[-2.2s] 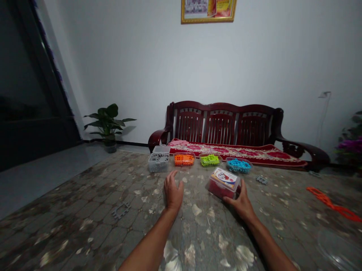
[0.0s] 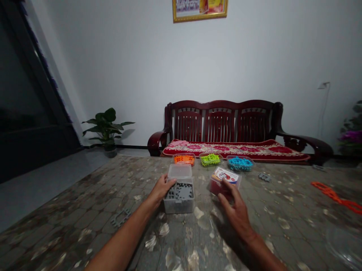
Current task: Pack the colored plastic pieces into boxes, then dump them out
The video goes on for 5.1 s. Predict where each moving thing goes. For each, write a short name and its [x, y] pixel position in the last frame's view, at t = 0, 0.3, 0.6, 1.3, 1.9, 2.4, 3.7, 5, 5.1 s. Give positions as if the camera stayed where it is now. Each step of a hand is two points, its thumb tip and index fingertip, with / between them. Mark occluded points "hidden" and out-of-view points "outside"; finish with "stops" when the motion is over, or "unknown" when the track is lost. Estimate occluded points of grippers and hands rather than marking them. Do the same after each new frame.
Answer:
clear box of gray pieces: [179, 196] [180, 194] [180, 194] [180, 196] [180, 197] [179, 195] [178, 195] [192, 186] [196, 184]
left hand: [178, 178]/[174, 174] [180, 181]/[177, 178] [180, 183]/[176, 177] [180, 179]/[178, 177] [182, 184]/[177, 178] [176, 181]/[174, 172] [178, 205]/[179, 181] [185, 195]/[185, 175] [189, 193]/[189, 174]
right hand: [221, 193]/[223, 180] [196, 177]/[197, 172] [185, 178]/[186, 175] [183, 180]/[182, 179] [182, 186]/[186, 176] [196, 171]/[187, 175] [178, 205]/[177, 182] [226, 193]/[221, 173] [229, 196]/[222, 174]

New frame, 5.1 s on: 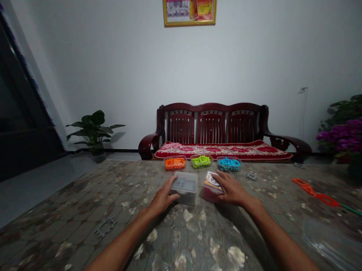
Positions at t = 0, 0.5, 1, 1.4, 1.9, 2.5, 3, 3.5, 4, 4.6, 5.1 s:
clear box of gray pieces: [184, 187] [224, 182] [255, 181] [263, 176] [266, 179] stops
labeled box of red pieces: [213, 187] [249, 191] [298, 193] [309, 196] [304, 196] stops
clear tub of blue pieces: [229, 164] [229, 164] [229, 164] [229, 164] [227, 164] [218, 171] [202, 185] [203, 185] [188, 199] stops
clear plastic lid: [333, 242] [333, 242] [333, 242] [333, 242] [333, 242] [333, 242] [333, 242] [346, 250] [261, 209] [262, 189] [220, 181]
clear plastic lid: hidden hidden hidden hidden hidden hidden [354, 254] [344, 253] [260, 211] [263, 212] [263, 212]
clear plastic lid: hidden hidden hidden hidden hidden hidden [354, 256] [344, 255] [260, 213] stops
left hand: [178, 196]/[178, 177] [217, 189]/[214, 171] [246, 190]/[243, 170] [218, 187]/[222, 179] [197, 188]/[198, 183] [197, 184]/[198, 178] [198, 187]/[191, 174] [200, 192]/[195, 175] [178, 207]/[182, 183] [179, 211]/[178, 185] [179, 213]/[180, 188]
right hand: [217, 197]/[211, 175] [258, 202]/[244, 179] [262, 189]/[257, 175] [267, 182]/[266, 172] [235, 169]/[232, 167] [225, 175]/[222, 176] [238, 196]/[232, 188] [346, 266]/[325, 221] [264, 225]/[255, 190] [254, 192]/[255, 191] [225, 176]/[228, 177]

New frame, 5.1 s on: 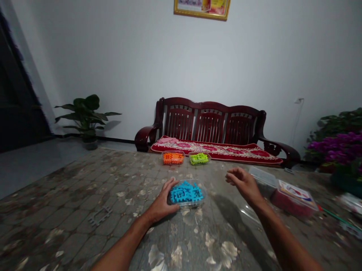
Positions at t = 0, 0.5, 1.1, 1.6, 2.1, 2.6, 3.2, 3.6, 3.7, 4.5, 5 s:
clear tub of blue pieces: [187, 195] [186, 193] [184, 192] [186, 191] [187, 192] [186, 193] [187, 193] [210, 178] [218, 176] [232, 172] [232, 172]
clear tub of green pieces: [199, 159] [199, 159] [199, 159] [199, 159] [199, 159] [199, 159] [199, 159] [199, 159] [199, 159] [199, 159] [195, 167]
clear plastic lid: [227, 179] [188, 189] [185, 189] [186, 188] [187, 188] [187, 189] [188, 189] [212, 175] [220, 173] [233, 168] [233, 168]
left hand: [176, 207]/[179, 182] [182, 210]/[175, 177] [181, 198]/[180, 182] [188, 192]/[186, 180] [188, 192]/[185, 180] [187, 192]/[186, 181] [167, 181]/[169, 175] [173, 187]/[174, 180] [174, 189]/[176, 183] [177, 193]/[180, 188] [174, 189]/[178, 183]
right hand: [226, 175]/[228, 176] [185, 205]/[186, 202] [190, 191]/[191, 178] [187, 192]/[187, 179] [188, 190]/[188, 178] [188, 189]/[188, 179] [184, 207]/[178, 190] [209, 187]/[202, 176] [215, 184]/[209, 173] [208, 171]/[202, 160] [198, 169]/[195, 168]

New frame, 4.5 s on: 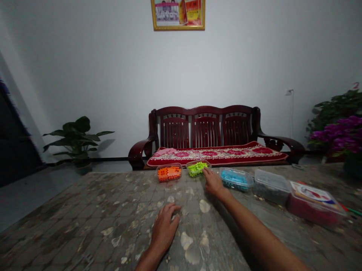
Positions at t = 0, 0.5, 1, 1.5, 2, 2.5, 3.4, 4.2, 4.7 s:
clear tub of green pieces: [198, 169] [194, 179] [192, 191] [189, 206] [187, 208] [185, 208] [190, 213] [186, 213] [187, 213]
clear plastic lid: [274, 226] [274, 226] [274, 226] [274, 226] [277, 228] [276, 227] [211, 190] [187, 206] [187, 206]
left hand: [176, 217]/[180, 210] [172, 213]/[176, 204] [170, 211]/[172, 197] [182, 216]/[181, 199] [176, 217]/[178, 205] [177, 216]/[173, 198] [173, 213]/[173, 198] [180, 215]/[180, 206] [180, 208]/[180, 196]
right hand: [209, 182]/[201, 170] [198, 182]/[194, 181] [198, 192]/[197, 192] [218, 210]/[213, 194] [275, 247]/[254, 203] [274, 245]/[256, 203] [208, 185]/[204, 177] [193, 208]/[198, 189] [190, 206]/[190, 190]

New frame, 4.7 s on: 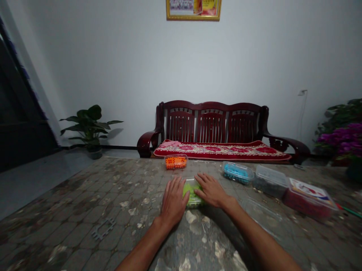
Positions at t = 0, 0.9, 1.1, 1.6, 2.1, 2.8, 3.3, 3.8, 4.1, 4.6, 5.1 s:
clear tub of green pieces: [192, 194] [194, 193] [194, 192] [197, 194] [196, 192] [200, 180] [207, 168] stops
clear tub of orange pieces: [176, 162] [176, 162] [176, 162] [176, 162] [176, 162] [176, 162] [176, 162] [176, 162] [178, 170] [186, 185] [196, 202]
clear plastic lid: [192, 189] [194, 188] [194, 187] [197, 189] [196, 188] [200, 176] [207, 165] stops
left hand: [186, 191]/[186, 181] [192, 192]/[190, 181] [192, 193]/[191, 182] [190, 192]/[191, 182] [183, 188]/[182, 180] [192, 188]/[193, 185] [192, 172]/[193, 163] [175, 166]/[176, 164] [178, 174]/[179, 174] [184, 189]/[185, 190] [193, 213]/[195, 212]
right hand: [194, 190]/[194, 177] [195, 191]/[194, 179] [196, 191]/[194, 180] [200, 189]/[197, 179] [217, 183]/[209, 178] [216, 198]/[211, 195] [212, 199]/[207, 197] [211, 200]/[205, 199] [212, 200]/[205, 199] [223, 198]/[216, 191] [268, 209]/[258, 202]

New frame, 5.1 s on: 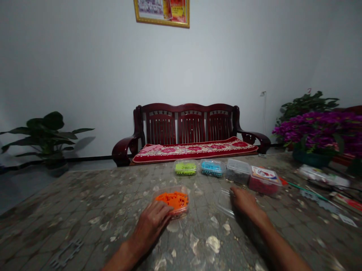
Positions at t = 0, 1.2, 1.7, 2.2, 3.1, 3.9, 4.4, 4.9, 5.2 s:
clear plastic lid: [235, 204] [210, 219] [207, 234] [204, 238] [167, 200] stops
left hand: [170, 214]/[172, 212] [162, 213]/[160, 194] [163, 214]/[160, 193] [185, 260]/[190, 250] [150, 206]/[155, 193] [159, 206]/[164, 196] [168, 197]/[170, 187] [167, 199]/[168, 188] [167, 199]/[168, 188]
right hand: [237, 196]/[231, 192] [219, 206]/[218, 205] [222, 214]/[220, 213] [217, 212]/[215, 215] [169, 207]/[166, 204] [171, 198]/[172, 185] [173, 196]/[173, 186] stops

